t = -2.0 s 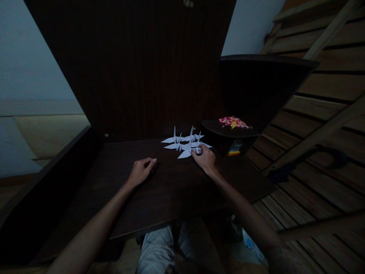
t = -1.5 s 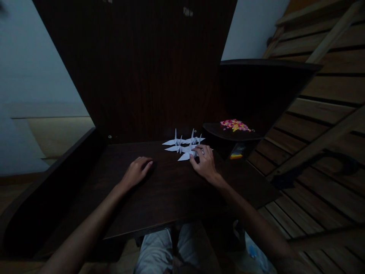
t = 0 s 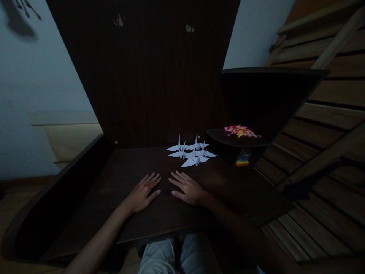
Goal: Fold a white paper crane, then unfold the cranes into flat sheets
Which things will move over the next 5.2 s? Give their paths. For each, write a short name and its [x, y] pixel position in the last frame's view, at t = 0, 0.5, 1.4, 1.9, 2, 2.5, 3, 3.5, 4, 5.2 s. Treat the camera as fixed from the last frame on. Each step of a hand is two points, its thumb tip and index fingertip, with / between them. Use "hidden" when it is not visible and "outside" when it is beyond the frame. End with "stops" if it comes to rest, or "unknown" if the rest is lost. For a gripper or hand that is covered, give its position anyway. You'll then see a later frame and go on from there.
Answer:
white paper crane: [196, 161] [196, 161] [196, 161] [196, 161] [196, 161] [196, 161] [196, 161] [193, 160] [177, 169] [161, 159]

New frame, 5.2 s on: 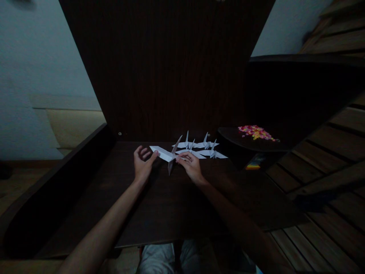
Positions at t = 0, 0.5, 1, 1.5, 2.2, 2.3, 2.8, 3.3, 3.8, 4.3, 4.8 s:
left hand: [155, 151]/[143, 145] [168, 160]/[169, 158] [167, 159]/[169, 160] [163, 154]/[161, 152] [161, 163]/[164, 155] [161, 162]/[164, 154] [160, 158]/[159, 157] [169, 167]/[166, 161] [163, 163]/[166, 161] [166, 163]/[169, 165] [161, 160]/[163, 157]
right hand: [177, 158]/[178, 157] [175, 164]/[175, 160] [179, 160]/[183, 152] [181, 160]/[183, 154] [178, 162]/[180, 157] [177, 162]/[180, 158] [181, 162]/[185, 154] [176, 165]/[175, 168] [175, 167]/[175, 168] [176, 163]/[178, 160] [177, 163]/[174, 163]

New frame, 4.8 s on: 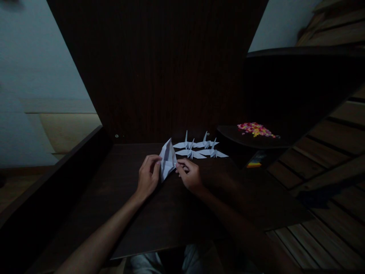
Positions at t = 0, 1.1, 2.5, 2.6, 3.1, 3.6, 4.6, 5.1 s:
white paper crane: [168, 160] [165, 162] [174, 158] [176, 156] [177, 153] [172, 156] stops
left hand: [161, 162]/[162, 159] [159, 167]/[158, 156] [160, 164]/[163, 162] [157, 162]/[160, 160] [156, 160]/[157, 152] [160, 163]/[164, 156] [158, 164]/[161, 160] [159, 163]/[161, 162]
right hand: [177, 164]/[174, 164] [174, 172]/[167, 167] [182, 161]/[182, 166] [183, 161]/[184, 165] [185, 159]/[186, 165] [179, 168]/[178, 172] [179, 169]/[173, 165] [180, 167]/[175, 162]

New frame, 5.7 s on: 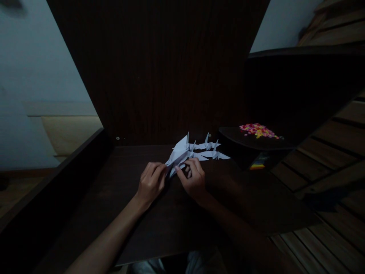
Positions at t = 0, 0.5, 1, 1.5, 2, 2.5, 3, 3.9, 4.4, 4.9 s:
white paper crane: [179, 155] [179, 156] [172, 165] [163, 154] [141, 145] [135, 154] [137, 158] [150, 162] stops
left hand: [164, 171]/[168, 168] [166, 173]/[171, 169] [156, 163]/[158, 160] [143, 152]/[141, 150] [125, 149]/[133, 146] [136, 165]/[135, 156] [138, 173]/[138, 159] [141, 169]/[144, 159] [141, 171]/[149, 170] [141, 172]/[146, 169]
right hand: [178, 167]/[181, 165] [184, 165]/[185, 170] [186, 167]/[185, 170] [181, 141]/[181, 143] [164, 133]/[163, 131] [142, 164]/[144, 153] [145, 159]/[147, 154] [154, 154]/[154, 156] stops

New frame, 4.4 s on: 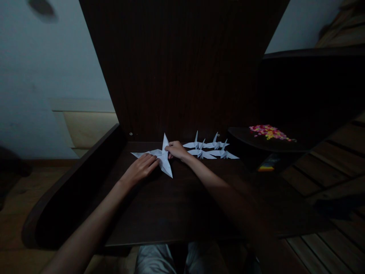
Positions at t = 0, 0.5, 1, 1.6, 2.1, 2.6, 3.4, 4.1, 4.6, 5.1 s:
white paper crane: [161, 157] [162, 159] [159, 154] [158, 153] [156, 151] [157, 149] [150, 143] [153, 150] [155, 148] [157, 143]
left hand: [154, 164]/[161, 164] [153, 165]/[158, 163] [159, 156]/[154, 151] [154, 151]/[153, 150] [151, 150]/[151, 151] [146, 150]/[147, 152] [145, 152]/[144, 151] [147, 155]/[146, 157] [153, 157]/[151, 162] [150, 155]/[145, 162]
right hand: [165, 150]/[165, 151] [166, 151]/[166, 152] [166, 147]/[166, 147] [166, 146]/[166, 146] [163, 145]/[164, 145] [163, 143]/[164, 143] [154, 153]/[152, 152] [159, 149]/[160, 151] [162, 153]/[161, 154] [167, 143]/[170, 141]

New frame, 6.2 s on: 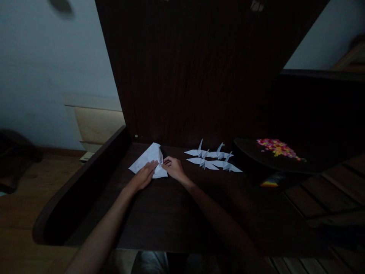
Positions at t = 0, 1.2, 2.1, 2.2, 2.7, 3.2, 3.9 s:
white paper crane: [151, 161] [151, 159] [150, 162] [151, 162] [155, 162] [152, 164] [154, 170]
left hand: [155, 171]/[160, 164] [159, 172]/[158, 162] [161, 172]/[163, 162] stops
right hand: [161, 165]/[162, 164] [168, 165]/[167, 165] [164, 161]/[163, 164] [164, 161]/[164, 164] [167, 159]/[166, 162] [165, 159]/[164, 160] [164, 159]/[164, 158]

